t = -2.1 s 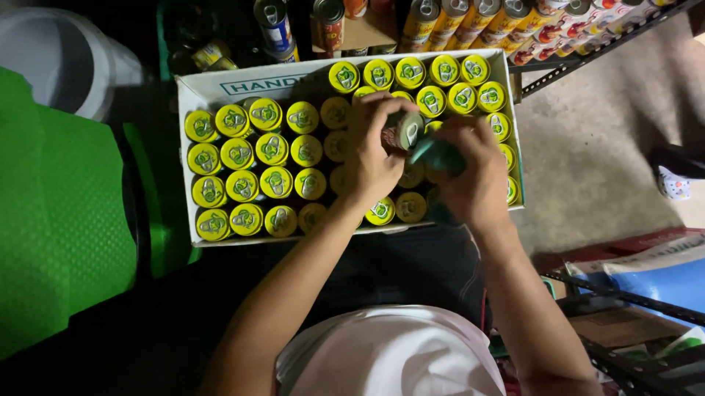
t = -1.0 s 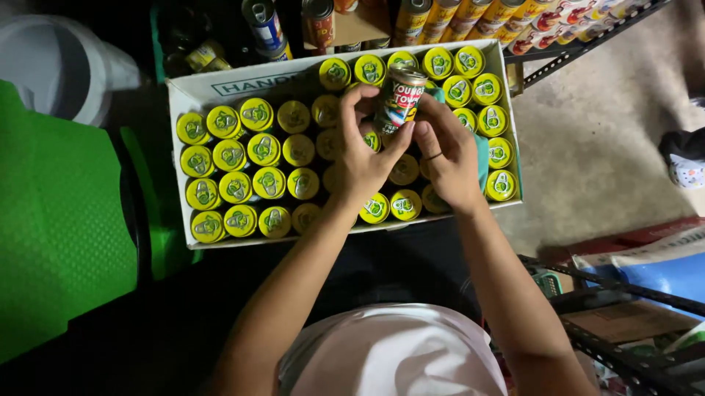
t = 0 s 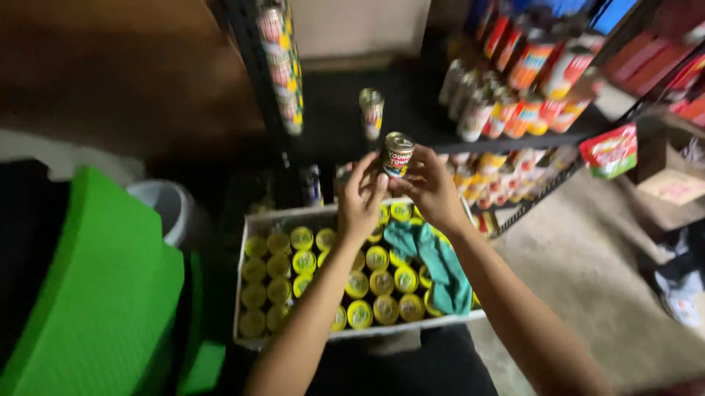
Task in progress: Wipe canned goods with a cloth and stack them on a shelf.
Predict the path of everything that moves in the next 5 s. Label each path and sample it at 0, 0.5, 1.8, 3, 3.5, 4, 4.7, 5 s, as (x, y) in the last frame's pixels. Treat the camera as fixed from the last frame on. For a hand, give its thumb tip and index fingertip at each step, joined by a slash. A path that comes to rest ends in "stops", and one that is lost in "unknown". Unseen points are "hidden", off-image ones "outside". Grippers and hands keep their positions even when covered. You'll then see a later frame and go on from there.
green Young's Town can: (397, 156) (383, 108) (293, 108) (284, 107) (284, 104) (282, 103) hidden hidden
green Young's Town can: (372, 117) (372, 117) (283, 145) (285, 143) (288, 141) (287, 135) hidden hidden
left hand: (386, 176)/(375, 153) (371, 135)/(361, 101) (294, 162)/(268, 144) (282, 164)/(264, 147) (281, 163)/(264, 144) (276, 171)/(258, 151) (305, 233)/(284, 231) (305, 235)/(290, 232)
right hand: (386, 183)/(402, 153) (379, 130)/(392, 94) (292, 162)/(303, 133) (292, 167)/(299, 140) (292, 166)/(299, 140) (296, 170)/(300, 142) (378, 255)/(360, 236) (376, 254)/(360, 236)

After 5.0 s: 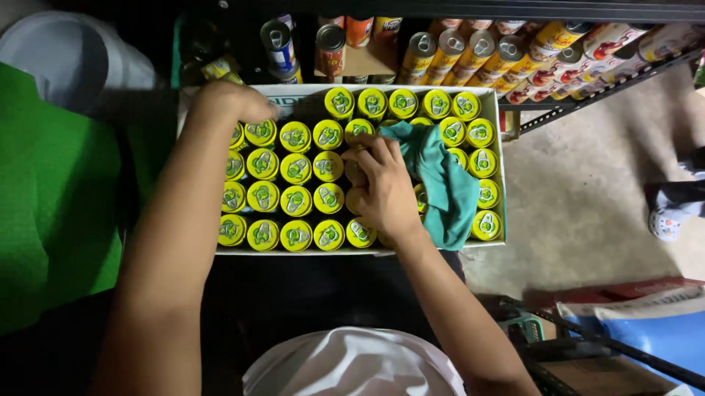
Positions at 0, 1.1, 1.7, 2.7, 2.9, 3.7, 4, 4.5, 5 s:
teal cloth: (441, 181) (408, 152) (355, 171) (344, 200) (363, 166) (350, 207) (382, 165) (364, 171) (363, 183)
green Young's Town can: hidden (377, 169) (353, 156) (348, 163) (349, 182) (352, 167) (357, 196) (354, 198) (346, 195)
left hand: (274, 110)/(256, 97) (357, 171)/(349, 125) (328, 148)/(339, 151) (325, 153)/(347, 140) (336, 158)/(353, 159) (332, 152)/(358, 147) (351, 168)/(363, 161) (340, 167)/(359, 171) (340, 166)/(355, 168)
right hand: (361, 185)/(344, 153) (404, 179)/(410, 164) (338, 197)/(349, 178) (320, 209)/(338, 209) (353, 173)/(362, 163) (332, 222)/(347, 222) (366, 178)/(384, 181) (358, 187)/(368, 182) (346, 196)/(363, 196)

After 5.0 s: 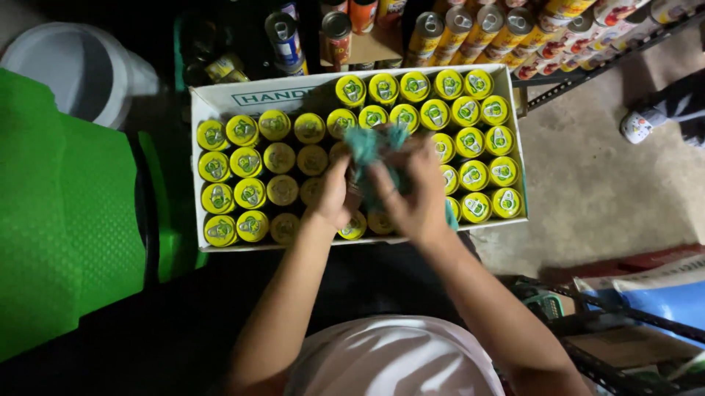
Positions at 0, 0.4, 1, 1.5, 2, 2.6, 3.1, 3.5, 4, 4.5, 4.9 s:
teal cloth: (380, 156) (380, 140) (364, 155) (363, 159) (369, 150) (385, 161) (388, 161) (405, 157) (395, 164) (410, 193) (435, 165)
green Young's Town can: (361, 171) (361, 157) (358, 138) (357, 147) (351, 156) (350, 127) (355, 134) (362, 133) (358, 136) (365, 137) (379, 140)
left hand: (353, 141)/(367, 143) (342, 131)/(364, 132) (332, 139)/(362, 138) (340, 132)/(361, 132) (332, 126)/(358, 133) (347, 134)/(369, 123) (351, 135)/(359, 133) (359, 136)/(361, 133) (344, 133)/(369, 129) (365, 137)/(366, 129) (411, 161)/(390, 110)
right hand: (367, 171)/(384, 169) (373, 150)/(383, 131) (356, 168)/(366, 154) (358, 173)/(365, 160) (370, 154)/(374, 138) (373, 171)/(379, 155) (379, 157)/(385, 154) (394, 141)/(401, 137) (385, 158)/(385, 155) (391, 163)/(397, 157) (447, 129)/(445, 126)

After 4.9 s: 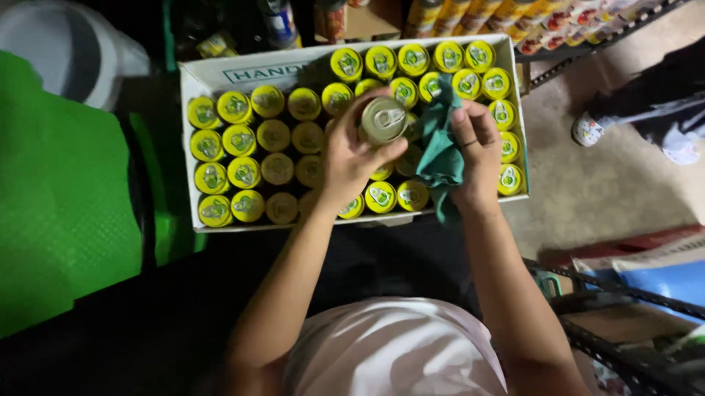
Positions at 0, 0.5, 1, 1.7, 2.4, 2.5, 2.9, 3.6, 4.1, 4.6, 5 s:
teal cloth: (441, 148) (420, 153) (410, 157) (424, 168) (426, 147) (415, 159) (419, 147) (421, 143) (414, 143) (429, 107) (454, 135)
green Young's Town can: (382, 122) (389, 130) (392, 130) (396, 137) (397, 134) (399, 133) (395, 143) (389, 140) (383, 137) (365, 116) (375, 136)
left hand: (415, 145)/(395, 90) (393, 144)/(408, 102) (400, 147)/(411, 110) (397, 154)/(412, 110) (398, 152)/(415, 112) (397, 151)/(414, 111) (392, 158)/(416, 120) (394, 156)/(406, 118) (390, 151)/(398, 117) (354, 115)/(361, 88) (347, 113)/(360, 78)
right hand: (454, 111)/(452, 107) (420, 133)/(427, 121) (403, 155)/(400, 145) (414, 161)/(417, 154) (416, 141)/(420, 140) (405, 156)/(406, 152) (413, 150)/(415, 146) (410, 137)/(421, 136) (406, 129)/(416, 130) (414, 127)/(422, 108) (398, 162)/(404, 120)

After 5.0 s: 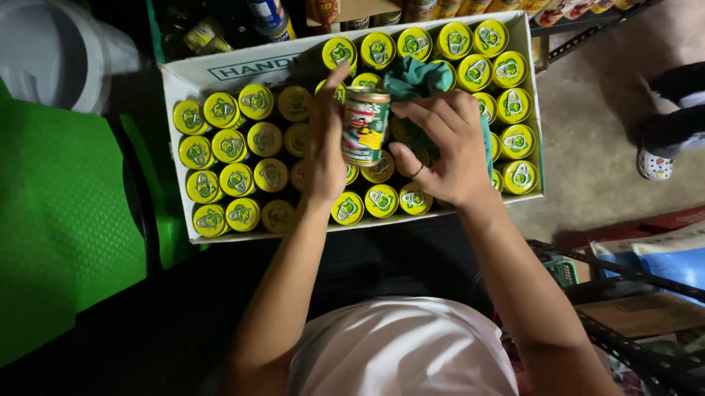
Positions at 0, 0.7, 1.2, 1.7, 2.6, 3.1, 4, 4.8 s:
teal cloth: (424, 93) (424, 93) (424, 93) (424, 93) (424, 93) (424, 93) (430, 29) (415, 27)
green Young's Town can: (366, 126) (391, 112) (429, 38) hidden hidden hidden hidden hidden
yellow pull-tab can: (339, 54) (339, 54) (339, 54) (339, 54) (339, 54) (339, 54) outside (356, 9)
left hand: (334, 105)/(348, 66) (369, 108)/(374, 81) (330, 41)/outside outside outside outside (356, 9)/(332, 28) outside/(361, 2)
right hand: (390, 152)/(395, 108) (389, 144)/(409, 102) (407, 71)/(445, 18) outside outside (361, 23)/outside (415, 55)/(422, 23) (421, 50)/(423, 31)

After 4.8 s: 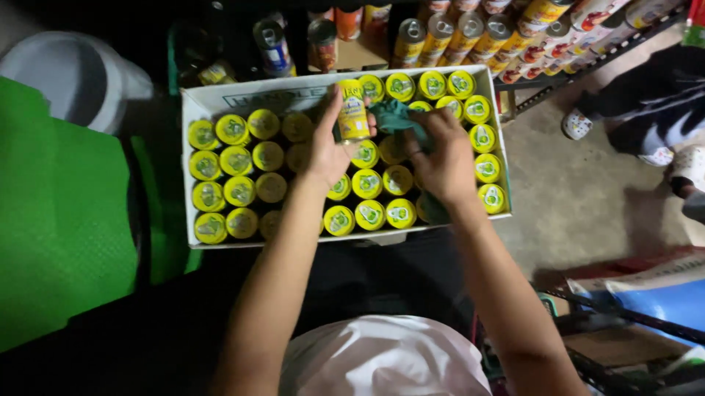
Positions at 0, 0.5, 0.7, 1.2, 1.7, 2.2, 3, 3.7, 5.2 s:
teal cloth: (402, 126) (373, 125) (365, 123) (357, 135) (362, 153) (373, 151) (381, 145) (369, 134) (371, 147)
yellow pull-tab can: (352, 110) (360, 116) (353, 122) (362, 119) (369, 128) (371, 131) (367, 143) (354, 133) (354, 100)
left hand: (333, 92)/(357, 94) (354, 113)/(364, 110) (347, 117)/(348, 113) (349, 122)/(368, 113) (346, 129)/(360, 115) (346, 121)/(362, 129) (357, 120)/(373, 121) (341, 138)/(363, 133) (342, 111)/(363, 101)
right hand: (407, 135)/(410, 121) (363, 136)/(370, 121) (358, 140)/(359, 125) (368, 172)/(357, 136) (371, 169)/(364, 140) (370, 178)/(369, 156) (375, 163)/(379, 146) (365, 159)/(367, 137) (367, 176)/(366, 145)

